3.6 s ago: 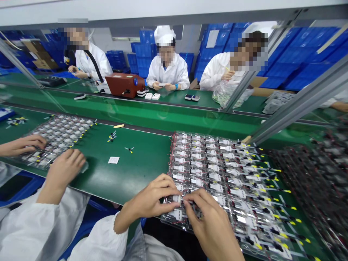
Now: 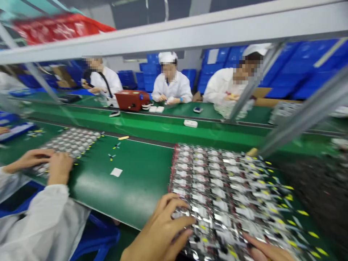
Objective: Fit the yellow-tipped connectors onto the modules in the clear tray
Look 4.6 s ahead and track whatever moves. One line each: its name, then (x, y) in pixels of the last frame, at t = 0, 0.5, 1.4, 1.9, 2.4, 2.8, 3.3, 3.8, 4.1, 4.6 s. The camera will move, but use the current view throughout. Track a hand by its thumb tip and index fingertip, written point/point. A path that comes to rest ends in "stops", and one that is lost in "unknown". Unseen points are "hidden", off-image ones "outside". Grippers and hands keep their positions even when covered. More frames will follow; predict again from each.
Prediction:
yellow-tipped black connector: hidden hidden (252, 246) (222, 227) (212, 225) stops
left hand: (190, 231)/(200, 223) (188, 223)/(194, 222) (201, 226)/(202, 229) (207, 235)/(205, 227) (206, 231)/(206, 224) (208, 231)/(210, 222) stops

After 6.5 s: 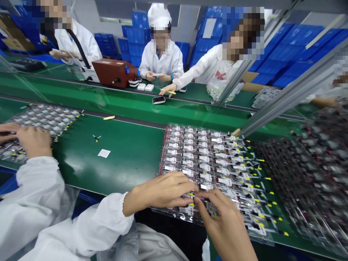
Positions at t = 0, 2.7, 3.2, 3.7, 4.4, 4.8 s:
yellow-tipped black connector: hidden (214, 220) (245, 212) (247, 214) (232, 205) (221, 202)
left hand: (194, 202)/(196, 194) (212, 220)/(224, 216) (195, 205)/(212, 202) (215, 207)/(211, 204) (211, 207)/(217, 203) (213, 209)/(213, 199)

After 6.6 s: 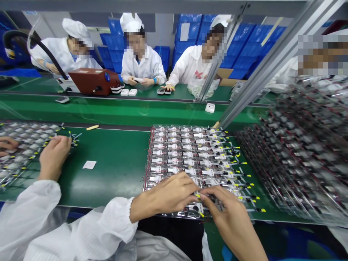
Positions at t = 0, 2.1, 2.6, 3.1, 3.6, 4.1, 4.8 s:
yellow-tipped black connector: hidden (180, 178) (221, 183) (218, 184) (204, 177) (198, 177) (199, 178)
left hand: (200, 196)/(196, 196) (178, 179)/(181, 172) (192, 172)/(196, 176) (188, 180)/(193, 181) (194, 185)/(197, 179) (196, 183)/(196, 180) (197, 188)/(197, 179)

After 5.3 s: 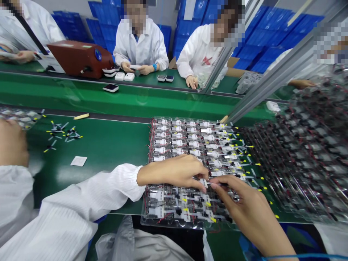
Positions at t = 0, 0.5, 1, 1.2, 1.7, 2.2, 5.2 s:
left hand: (208, 192)/(206, 184) (208, 193)/(204, 185) (208, 192)/(206, 185) (207, 193)/(206, 185) (207, 194)/(205, 185) (207, 194)/(205, 187) (130, 148)/(127, 139)

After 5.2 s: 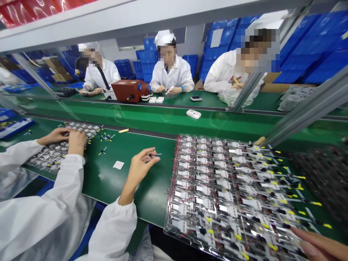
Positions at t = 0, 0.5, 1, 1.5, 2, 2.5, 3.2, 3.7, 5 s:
yellow-tipped black connector: (150, 155) (247, 169) (254, 179) (258, 190) (259, 189) (258, 200) (238, 188) (236, 192) (235, 193)
left hand: (160, 157)/(157, 149) (268, 172)/(250, 175) (249, 171)/(241, 176) (256, 177)/(241, 185) (257, 181)/(242, 193) (222, 191)/(231, 195) (233, 198)/(235, 191) (232, 201)/(235, 193) (233, 199)/(240, 188)

